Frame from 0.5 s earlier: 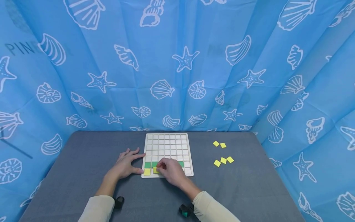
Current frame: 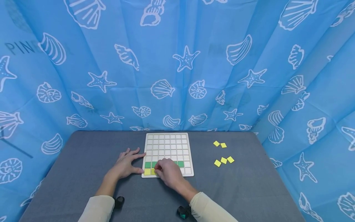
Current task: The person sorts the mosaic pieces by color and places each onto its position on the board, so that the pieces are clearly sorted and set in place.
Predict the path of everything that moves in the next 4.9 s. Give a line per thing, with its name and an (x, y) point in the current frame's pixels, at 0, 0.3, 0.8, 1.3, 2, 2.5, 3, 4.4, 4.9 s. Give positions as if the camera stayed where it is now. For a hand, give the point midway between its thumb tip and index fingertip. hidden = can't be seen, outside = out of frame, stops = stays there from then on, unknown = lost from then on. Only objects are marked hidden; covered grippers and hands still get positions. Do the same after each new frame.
right hand: (158, 170) (158, 172) (159, 165) (164, 160) (175, 156) (186, 150) (197, 145) (220, 144) (219, 145)

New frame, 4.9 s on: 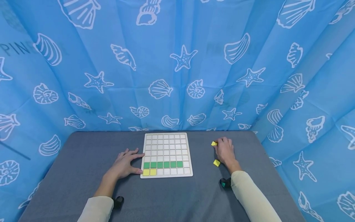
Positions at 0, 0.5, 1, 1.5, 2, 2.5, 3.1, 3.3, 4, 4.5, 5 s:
yellow square tile: (214, 144) (213, 145) (205, 146) (195, 151) (184, 157) (173, 163) (163, 168) (161, 171) stops
right hand: (218, 144) (217, 145) (209, 145) (199, 150) (189, 156) (178, 162) (167, 167) (165, 169) (163, 171) (165, 166) (174, 159)

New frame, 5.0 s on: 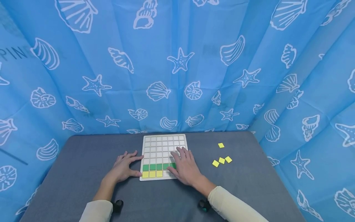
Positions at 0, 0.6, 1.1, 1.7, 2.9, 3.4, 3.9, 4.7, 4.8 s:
yellow square tile: (216, 163) (216, 163) hidden hidden (215, 162) (207, 160) (200, 158) (182, 164) (179, 165)
right hand: (172, 160) (184, 151) (196, 150) (211, 151) (217, 163) (210, 159) (203, 156) (186, 162) (183, 164)

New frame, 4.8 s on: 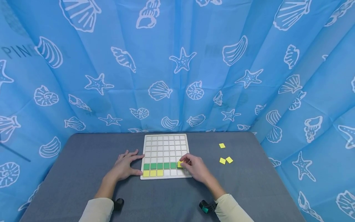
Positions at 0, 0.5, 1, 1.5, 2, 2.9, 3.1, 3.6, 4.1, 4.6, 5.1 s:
yellow square tile: (180, 165) (169, 170) (166, 173) stops
right hand: (184, 163) (173, 169) (170, 172) (170, 173) (176, 161) (192, 153) (197, 153) (209, 152) (220, 156) (223, 160) (225, 162)

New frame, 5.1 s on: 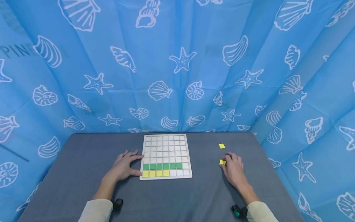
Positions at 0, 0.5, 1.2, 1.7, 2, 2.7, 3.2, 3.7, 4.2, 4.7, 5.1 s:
yellow square tile: (222, 162) (220, 162) (210, 162) (200, 164) (193, 165) (177, 169) (173, 173) stops
right hand: (225, 163) (221, 163) (211, 160) (202, 162) (196, 163) (181, 168) (176, 172) (176, 173) (178, 165) (184, 156) (189, 153)

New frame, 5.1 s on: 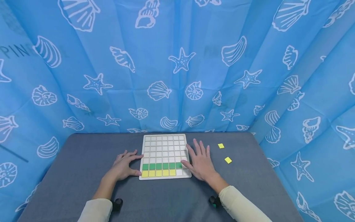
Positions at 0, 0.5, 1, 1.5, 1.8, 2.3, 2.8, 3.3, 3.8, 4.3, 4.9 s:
yellow square tile: (221, 146) (221, 146) (221, 146) (221, 146) (220, 145) (220, 145) (218, 147) (211, 149) (202, 154) (193, 159) (184, 165)

